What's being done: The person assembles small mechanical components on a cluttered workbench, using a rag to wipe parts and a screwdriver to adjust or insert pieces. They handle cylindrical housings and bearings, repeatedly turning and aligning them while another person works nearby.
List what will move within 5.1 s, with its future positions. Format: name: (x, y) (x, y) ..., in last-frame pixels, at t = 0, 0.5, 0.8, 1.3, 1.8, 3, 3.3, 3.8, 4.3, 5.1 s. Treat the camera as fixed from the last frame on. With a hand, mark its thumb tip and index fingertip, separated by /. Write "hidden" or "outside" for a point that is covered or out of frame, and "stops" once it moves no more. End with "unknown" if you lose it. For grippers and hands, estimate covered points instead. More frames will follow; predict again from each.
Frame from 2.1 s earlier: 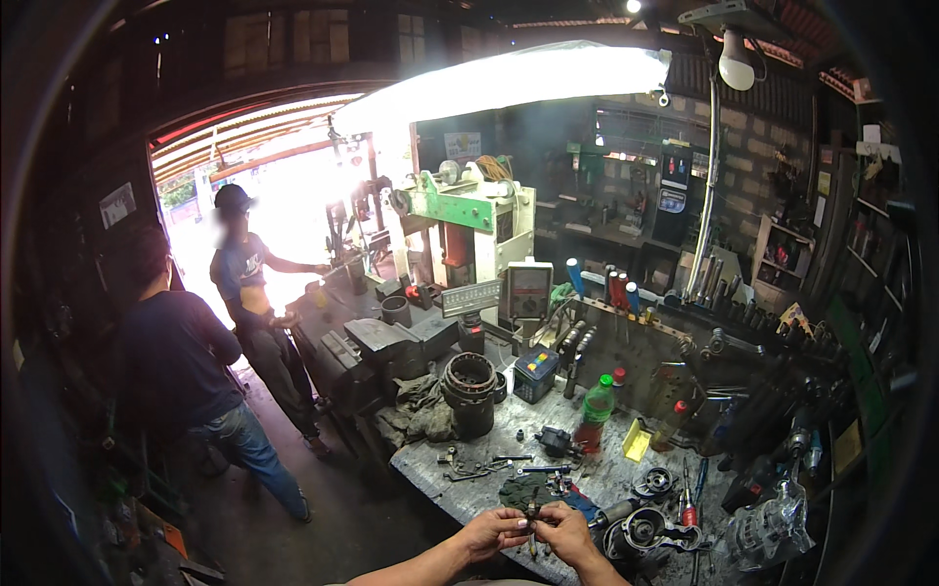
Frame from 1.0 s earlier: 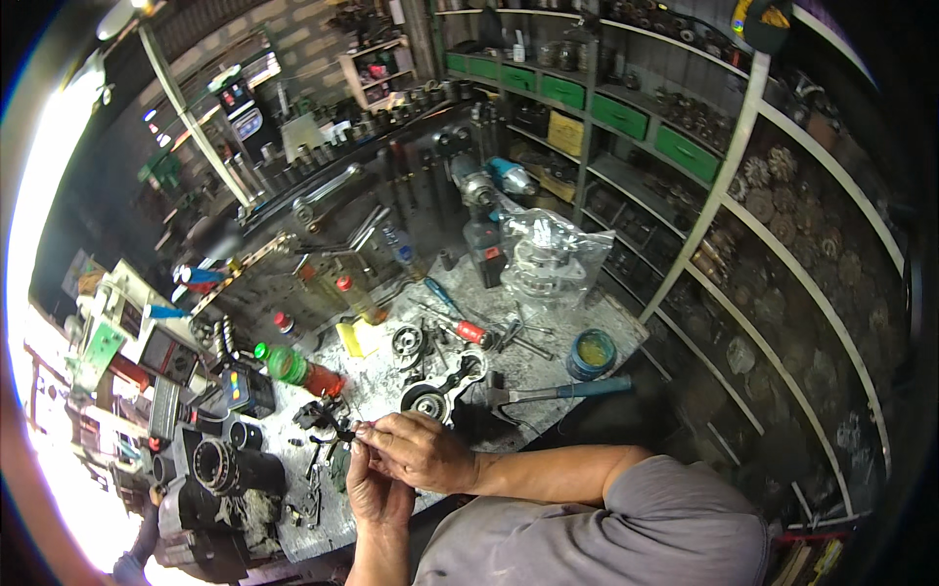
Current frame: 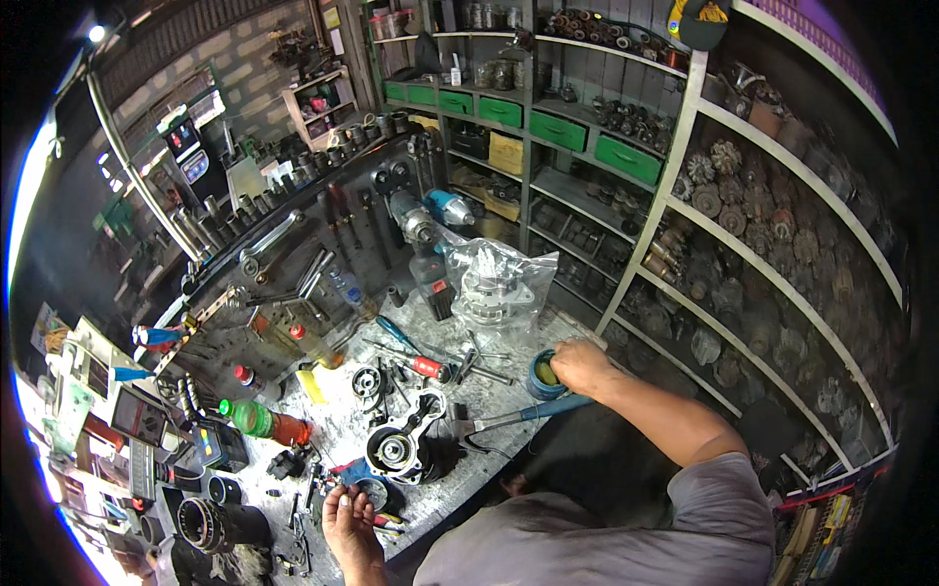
silver starter motor housing: (402, 444) (402, 444) (402, 444) (402, 444) (425, 427) (408, 445) stops
small dark fork lever: (538, 352) (553, 348) (561, 346) (415, 381) (447, 394) (423, 409) (414, 414) (426, 421) (426, 420) hidden
left hand: (340, 497)/(336, 487) (346, 522)/(344, 518) (355, 514)/(350, 505) (387, 465)/(386, 464) (403, 435)/(387, 426) (392, 453)/(383, 438) (388, 454)/(385, 439) (381, 459)/(388, 439) (384, 460)/(387, 440) (384, 521)/(351, 510)
right hand: (567, 369)/(568, 367) (560, 365)/(557, 364) (570, 349)/(561, 340) (422, 387)/(415, 374) (446, 370)/(440, 364) (405, 412)/(404, 411) (420, 411)/(412, 407) (437, 420)/(424, 412) (429, 414)/(424, 387) (444, 410)/(429, 404)

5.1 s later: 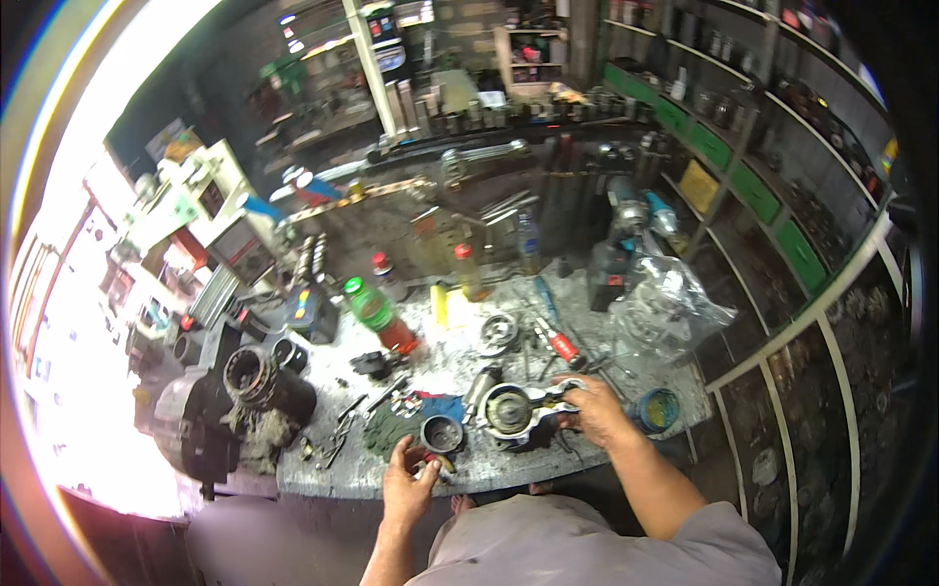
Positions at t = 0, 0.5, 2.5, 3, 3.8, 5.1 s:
left hand: (438, 464)/(412, 438) (409, 472)/(386, 451) (516, 443)/(479, 381) (521, 441)/(489, 387) (516, 441)/(491, 392) (519, 441)/(495, 395)
right hand: (564, 395)/(552, 382) (575, 392)/(564, 378) (551, 402)/(552, 382) (553, 403)/(548, 382) (551, 404)/(541, 373) (535, 400)/(540, 397)

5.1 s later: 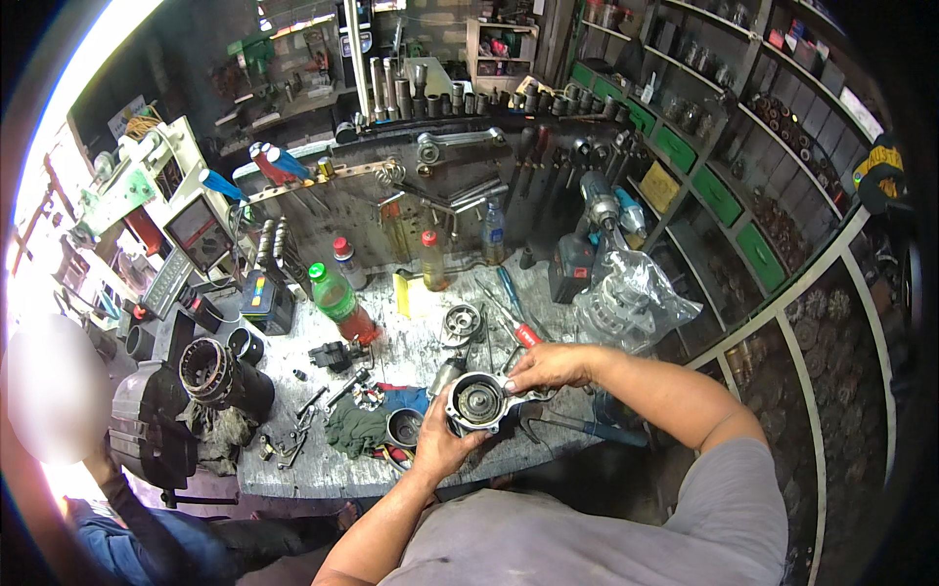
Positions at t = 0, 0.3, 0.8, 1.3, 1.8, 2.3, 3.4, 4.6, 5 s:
silver starter motor housing: (480, 403) (480, 402) (501, 397) (515, 396) (517, 408) (485, 405) stops
dark green rag: (357, 428) (357, 428) (357, 428) (357, 428) (357, 428) (357, 428) (361, 423) (327, 413) (332, 418)
left hand: (488, 433)/(462, 386) (490, 434)/(462, 386) (495, 415)/(484, 379) (507, 397)/(502, 388) (518, 403)/(504, 377) (392, 496)/(372, 476) (345, 435)/(341, 439) (337, 442)/(318, 429) (342, 441)/(335, 446)
right hand: (505, 391)/(507, 388) (506, 391)/(508, 375) (528, 384)/(516, 378) (514, 387)/(510, 387) (530, 379)/(520, 357) (586, 320)/(600, 287) (624, 366)/(642, 334) (633, 352)/(653, 317) (607, 349)/(606, 345)

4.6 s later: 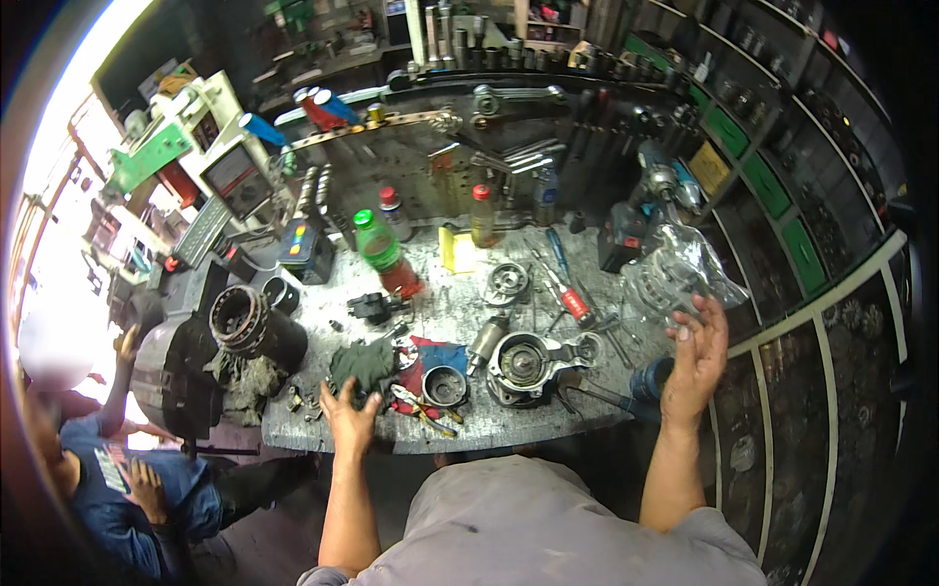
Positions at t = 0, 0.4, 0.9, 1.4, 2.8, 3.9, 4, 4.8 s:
silver starter motor housing: (528, 363) (528, 363) (528, 363) (528, 363) (528, 363) (528, 363) (528, 363) (509, 409)
round metal end cover: (506, 281) (506, 281) (506, 281) (497, 292) (506, 370) (525, 358) (532, 358) (504, 385)
dark green rag: (361, 366) (366, 371) (370, 391) stops
left hand: (367, 397)/(349, 382) (374, 396)/(366, 401) (394, 439)/(371, 416) (392, 478)/(365, 462) (491, 385)/(442, 336) (486, 371)/(485, 361) (484, 370)/(484, 361) (455, 327)/(484, 330)
right hand: (682, 329)/(705, 296) (657, 323)/(656, 318) (612, 311)/(627, 257) (519, 297)/(486, 267) (523, 419)/(520, 355) (536, 397)/(541, 315) (560, 390)/(563, 305) (517, 460)/(507, 429)

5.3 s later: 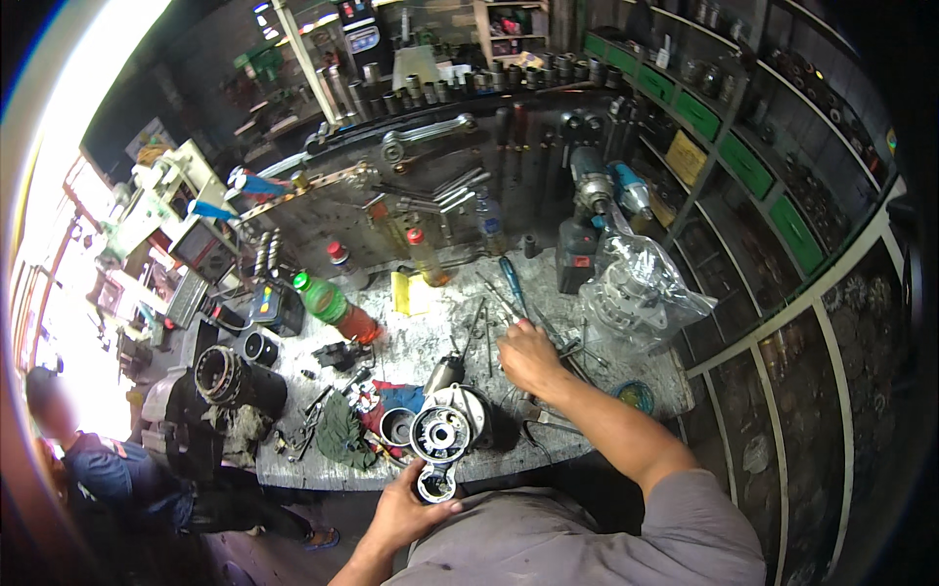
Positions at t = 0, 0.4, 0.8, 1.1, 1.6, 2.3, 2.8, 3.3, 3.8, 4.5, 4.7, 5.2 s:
silver starter motor housing: (443, 444) (439, 429) (459, 423) (463, 421) (463, 419) hidden hidden hidden hidden hidden hidden hidden
round metal end cover: (445, 426) (447, 411) (461, 410) (464, 407) (469, 403) hidden hidden hidden hidden hidden hidden hidden
slim metal bolt: (508, 359) (506, 361) (505, 362) (480, 379) hidden hidden hidden hidden hidden hidden hidden hidden
left hand: (456, 502)/(425, 462) (424, 474)/(408, 433) (468, 448)/(444, 367) (465, 445)/(455, 372) (482, 438)/(460, 372) (496, 408)/(471, 352) (487, 402)/(471, 359) (485, 398)/(469, 356) (485, 407)/(473, 368) (491, 410)/(484, 383) stops
right hand: (506, 358)/(509, 350) (500, 338)/(503, 333) (520, 362)/(517, 349) (489, 379)/(485, 367) (489, 381)/(487, 378) (489, 368)/(501, 362) (487, 374)/(497, 362) (484, 377)/(501, 365) (484, 376)/(497, 364) (470, 378)/(488, 361) (484, 376)/(499, 363) (481, 373)/(502, 366)

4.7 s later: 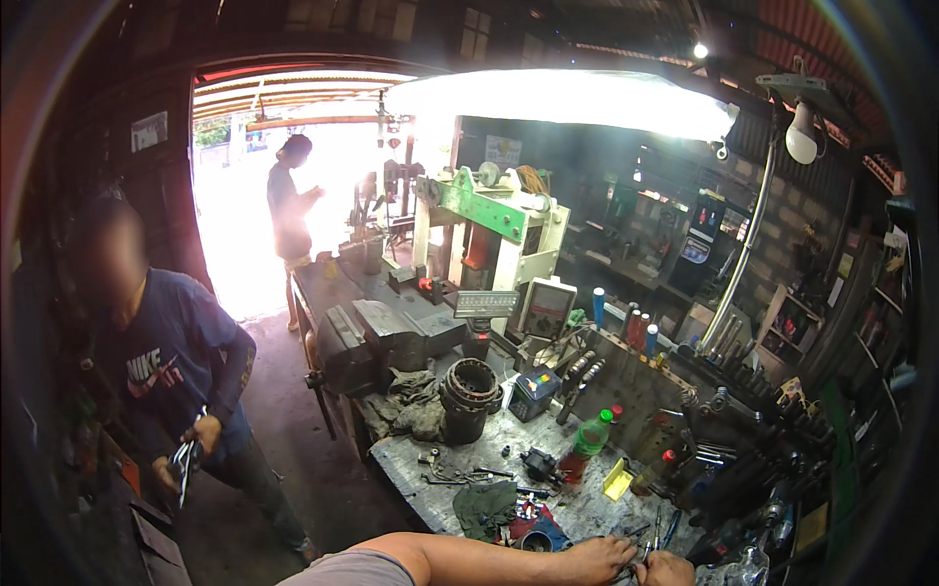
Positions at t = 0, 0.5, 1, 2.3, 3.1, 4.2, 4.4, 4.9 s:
left hand: outside/(611, 572) outside/(615, 570) outside/(616, 571) outside/(622, 558) outside/(620, 547) outside/(625, 547) outside/(622, 548) (602, 583)/(629, 550)
right hand: (635, 566)/(645, 566) (636, 562)/(644, 569) (635, 561)/(646, 568) (631, 566)/(639, 574) (623, 561)/(627, 570) (624, 564)/(628, 571) (622, 566)/(626, 574) (637, 567)/(639, 574)

